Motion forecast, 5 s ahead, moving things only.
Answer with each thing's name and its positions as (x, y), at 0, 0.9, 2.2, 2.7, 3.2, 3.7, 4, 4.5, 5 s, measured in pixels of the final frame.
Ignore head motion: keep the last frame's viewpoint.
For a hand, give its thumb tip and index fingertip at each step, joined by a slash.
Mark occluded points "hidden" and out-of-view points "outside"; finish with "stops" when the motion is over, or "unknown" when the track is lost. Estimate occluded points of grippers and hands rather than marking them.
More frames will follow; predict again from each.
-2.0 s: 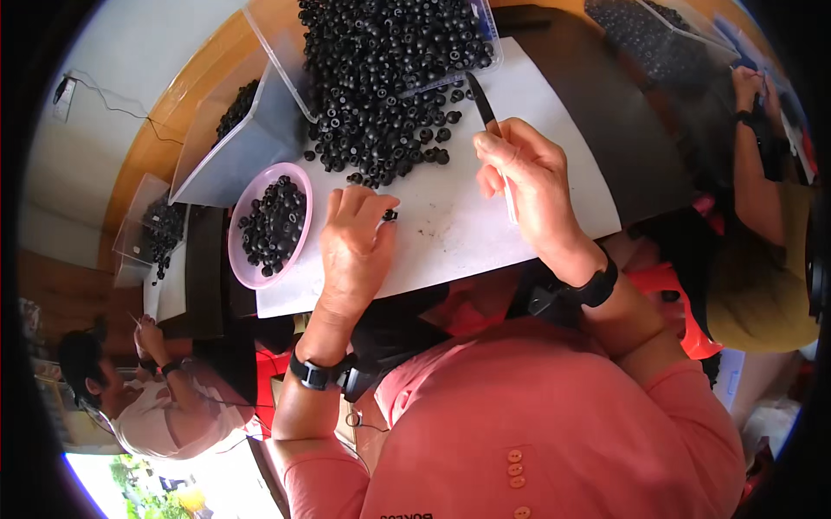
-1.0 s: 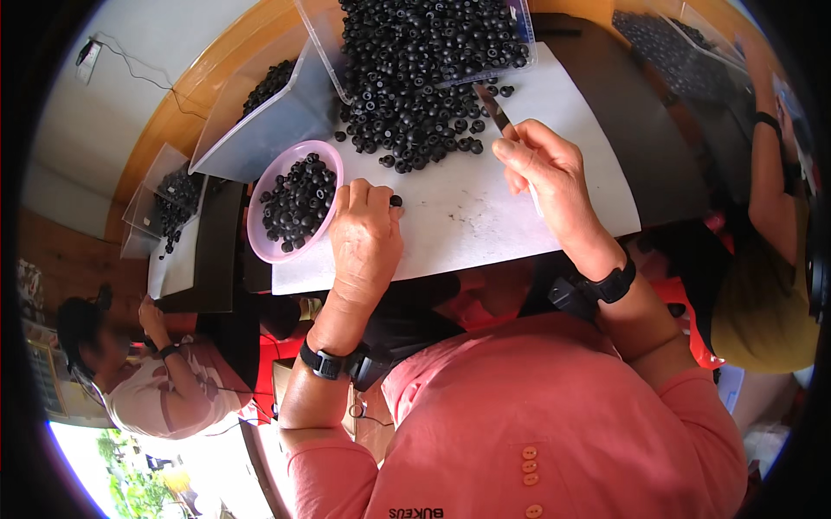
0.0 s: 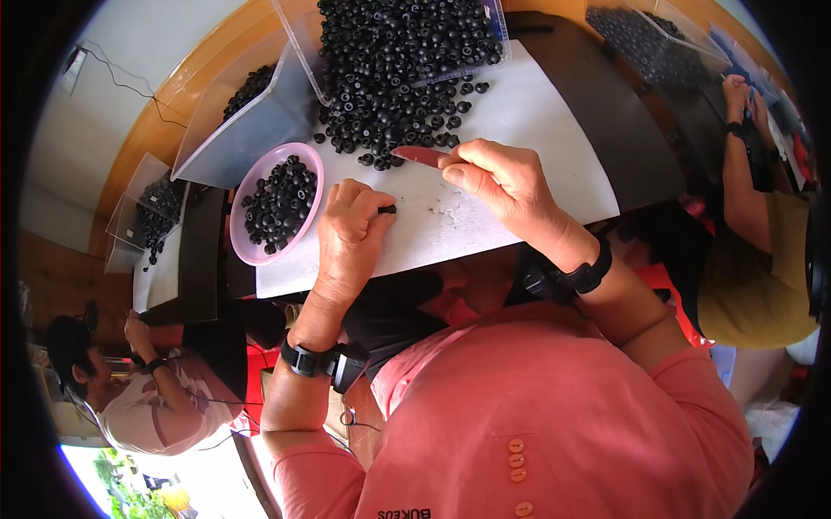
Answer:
small knife with white handle: (445, 161) (438, 175) (441, 168) (426, 172) (425, 179) (423, 183) (420, 192) (443, 153) (426, 165)
small black plastic cap: (388, 209) (389, 211) (403, 193) (414, 188) (419, 193) (419, 198) (414, 186) (443, 184) (406, 192)
left hand: (386, 218)/(387, 203) (391, 220)/(389, 207) (397, 196)/(404, 184) (403, 189)/(409, 180) (407, 194)/(416, 183) (408, 196)/(418, 184) (405, 189)/(415, 177) (435, 188)/(442, 168) (397, 194)/(408, 179)
right hand: (450, 169)/(452, 162) (446, 179)/(456, 172) (444, 174)/(458, 173) (420, 171)/(449, 183) (422, 176)/(451, 190) (420, 181)/(442, 189) (421, 189)/(421, 188) (433, 169)/(456, 180) (432, 162)/(444, 179)

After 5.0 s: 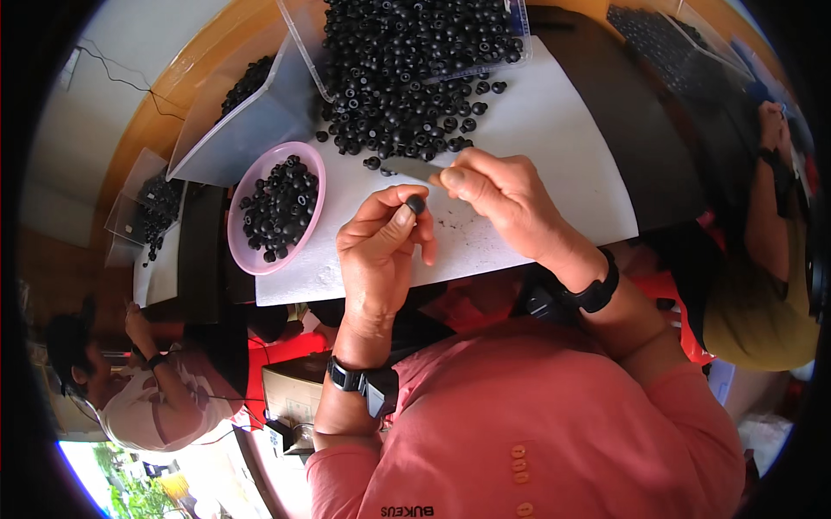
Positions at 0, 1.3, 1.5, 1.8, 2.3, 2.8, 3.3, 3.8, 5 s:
small knife with white handle: (439, 175) (428, 208) (431, 191) (435, 188) (554, 118) (538, 116) (532, 119) (498, 127) (437, 187)
small black plastic cap: (415, 204) (426, 220) (427, 207) (402, 210) hidden hidden hidden hidden hidden
small black plastic cap: hidden hidden hidden hidden hidden (460, 153) (407, 198) (402, 195) (433, 202)
left hand: (406, 205)/(418, 188) (413, 206)/(425, 194) (413, 208)/(423, 195) (390, 213)/(400, 197) (408, 172)/(413, 159) (456, 164)/(462, 149) (391, 216)/(401, 194) (398, 208)/(389, 195) (419, 204)/(429, 192)
right hand: (446, 174)/(458, 191) (431, 203)/(455, 212) (429, 191)/(455, 202) (442, 184)/(462, 202) (567, 116)/(535, 147) (556, 117)/(529, 154) (544, 124)/(510, 136) (508, 129)/(485, 150) (434, 186)/(460, 193)

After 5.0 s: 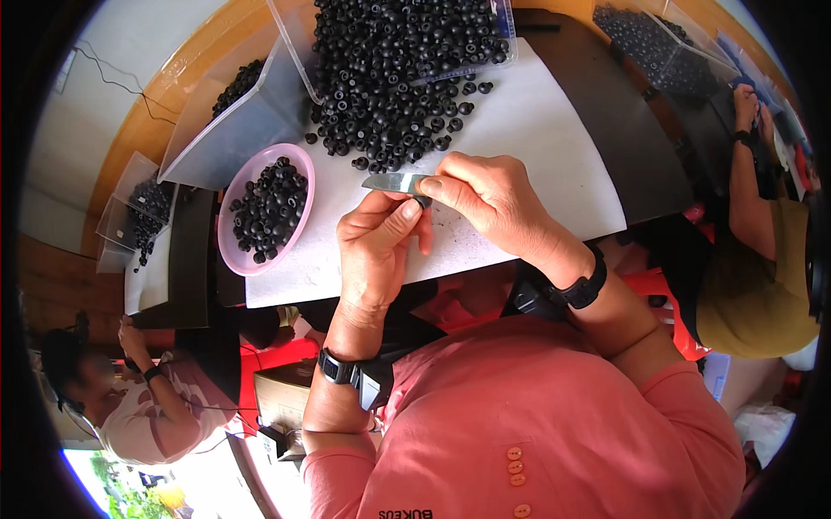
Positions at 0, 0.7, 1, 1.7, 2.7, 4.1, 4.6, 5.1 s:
small knife with white handle: (427, 186) (425, 191) (424, 195) (433, 173) (420, 181) (419, 214) (430, 213) (446, 219)
small black plastic cap: (423, 200) (423, 207) (422, 211) (417, 201) (394, 204) (395, 207) (418, 206) (442, 205)
left hand: (410, 202)/(419, 190) (408, 207)/(421, 193) (408, 208)/(419, 193) (404, 202)/(416, 188) (383, 205)/(395, 188) (381, 219)/(394, 195) (422, 217)/(428, 193) (429, 206)/(447, 198)
right hand: (424, 184)/(450, 191) (426, 188)/(453, 198) (425, 193)/(453, 202) (430, 189)/(449, 188) (435, 191)/(428, 175) (428, 212)/(434, 199) (438, 216)/(433, 201) (456, 209)/(443, 196)

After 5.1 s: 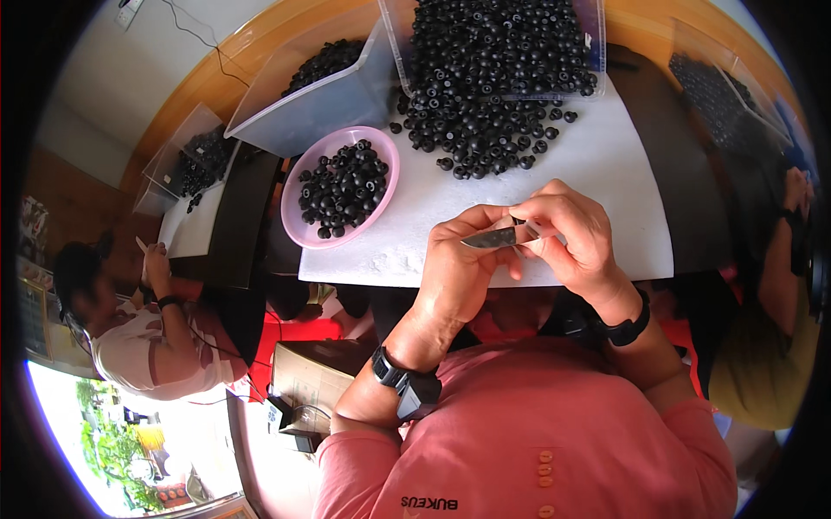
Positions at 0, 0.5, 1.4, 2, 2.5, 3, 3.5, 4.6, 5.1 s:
small knife with white handle: (521, 234) (546, 232) (562, 171) (554, 172) (552, 169) (525, 187) (507, 197) (504, 205) (522, 187)
small black plastic cap: hidden hidden hidden (448, 193) (448, 191) (494, 206) (499, 211) (498, 219) (503, 215)
left hand: (506, 218)/(521, 214) (513, 212)/(531, 211) (431, 174)/(442, 157) (437, 213)/(437, 200) (443, 200)/(446, 183) (486, 208)/(496, 195) (487, 208)/(499, 198) (487, 215)/(498, 204) (495, 211)/(506, 198)
right hand: (531, 226)/(523, 212) (541, 222)/(542, 206) (569, 174)/(559, 175) (557, 176)/(554, 178) (554, 171)/(549, 176) (529, 185)/(537, 192) (511, 193)/(533, 213) (505, 203)/(523, 218) (508, 202)/(527, 207)

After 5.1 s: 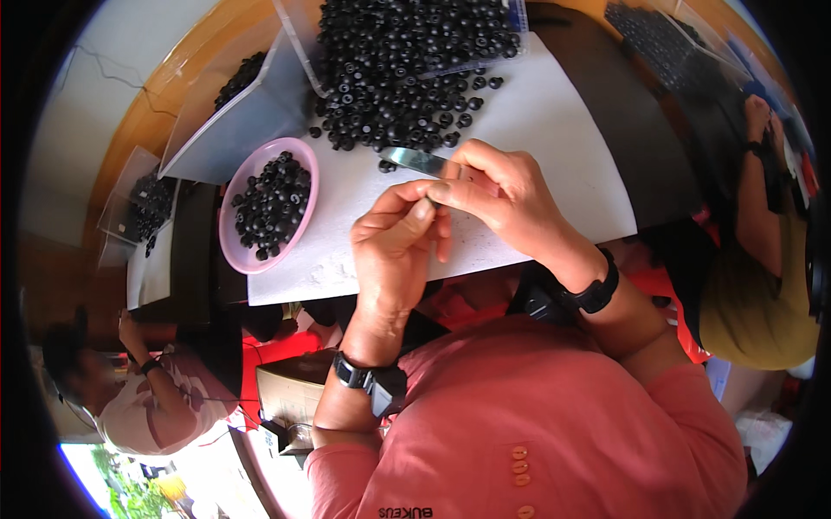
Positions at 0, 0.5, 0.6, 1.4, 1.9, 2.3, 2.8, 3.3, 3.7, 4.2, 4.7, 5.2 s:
small knife with white handle: (447, 169) (467, 141) (487, 135) (495, 132) (486, 137) (453, 164) (446, 178) (444, 165) (436, 185) (436, 183) (433, 189) (429, 206)
small black plastic cap: (434, 202) (353, 185) (284, 180) hidden hidden hidden hidden hidden hidden hidden hidden hidden
small black plastic cap: hidden hidden hidden (385, 191) (380, 211) (376, 205) (433, 196) (426, 196) (428, 199) (428, 199) (429, 205) (421, 198)
left hand: (423, 200)/(433, 183) (344, 193)/(349, 175) (288, 191)/(287, 171) (375, 196)/(385, 176) (381, 216)/(367, 214) (378, 212)/(373, 201) (420, 199)/(427, 188) (417, 196)/(425, 186) (416, 200)/(422, 188) (415, 202)/(422, 189) (416, 205)/(425, 192) (411, 200)/(423, 187)
right hand: (433, 188)/(458, 188) (462, 164)/(476, 171) (473, 154)/(482, 161) (483, 152)/(491, 158) (472, 153)/(485, 163) (450, 177)/(471, 181) (438, 186)/(459, 188) (441, 176)/(461, 184) (436, 184)/(460, 193) (437, 181)/(461, 192) (437, 186)/(457, 194) (439, 198)/(455, 205)

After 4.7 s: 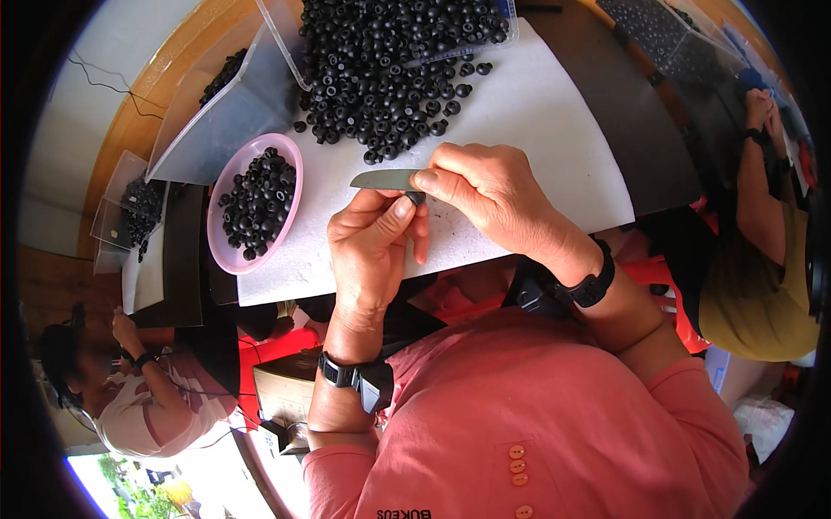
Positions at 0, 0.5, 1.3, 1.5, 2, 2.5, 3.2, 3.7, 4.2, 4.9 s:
small knife with white handle: (419, 180) (415, 198) (423, 179) (422, 180) (417, 199) (428, 175) (432, 184) (421, 183) (420, 190) (480, 124)
left hand: (402, 198)/(411, 184) (396, 192)/(409, 178) (403, 196)/(409, 184) (403, 197)/(411, 185) (400, 197)/(412, 187) (414, 202)/(417, 188) (402, 207)/(415, 192) (396, 199)/(410, 187) (399, 201)/(414, 190) (303, 181)/(298, 166)
right hand: (423, 177)/(445, 185) (424, 189)/(443, 196) (423, 175)/(455, 185) (422, 178)/(454, 186) (419, 197)/(445, 197) (421, 195)/(450, 192) (436, 197)/(446, 198) (421, 183)/(444, 192) (420, 187)/(445, 195) (489, 127)/(478, 155)

